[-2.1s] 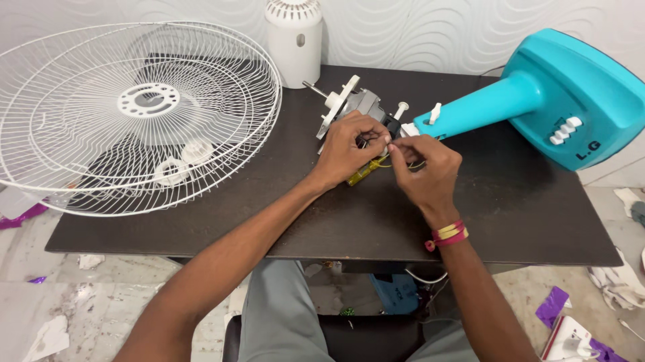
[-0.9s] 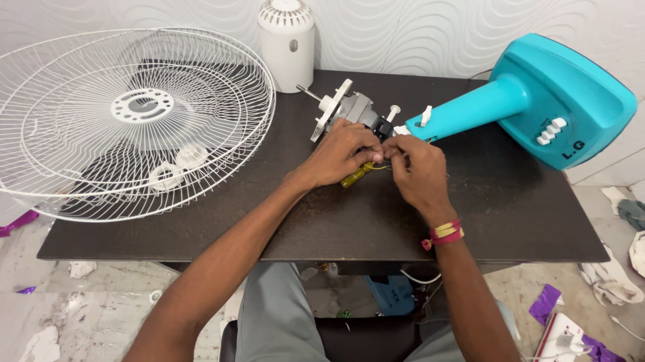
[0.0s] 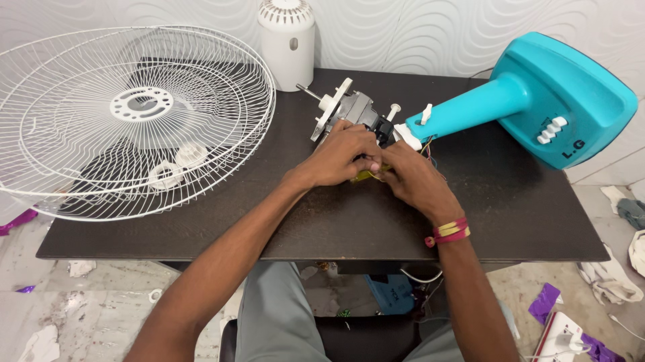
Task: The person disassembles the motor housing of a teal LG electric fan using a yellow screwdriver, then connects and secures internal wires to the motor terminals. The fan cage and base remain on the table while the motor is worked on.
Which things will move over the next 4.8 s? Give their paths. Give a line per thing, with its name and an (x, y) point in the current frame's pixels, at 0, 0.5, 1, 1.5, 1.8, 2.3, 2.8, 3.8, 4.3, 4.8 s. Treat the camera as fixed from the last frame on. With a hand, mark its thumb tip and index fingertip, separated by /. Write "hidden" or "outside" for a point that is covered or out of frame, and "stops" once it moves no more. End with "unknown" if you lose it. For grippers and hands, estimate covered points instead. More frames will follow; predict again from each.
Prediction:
yellow-handled screwdriver: (366, 174) (430, 131) (404, 138) (405, 141) (401, 144) (400, 143) (397, 148) (390, 150) stops
left hand: (378, 169)/(375, 169) (364, 179)/(367, 174) (366, 174)/(372, 169) (360, 163)/(368, 161) (360, 166)/(366, 162) (355, 167)/(363, 163) (361, 168)/(374, 153) stops
right hand: (377, 177)/(378, 161) (422, 130)/(434, 120) (385, 145)/(402, 120) (384, 147)/(409, 122) (379, 149)/(404, 129) (378, 147)/(404, 128) (374, 151)/(399, 133) (369, 156)/(388, 132) stops

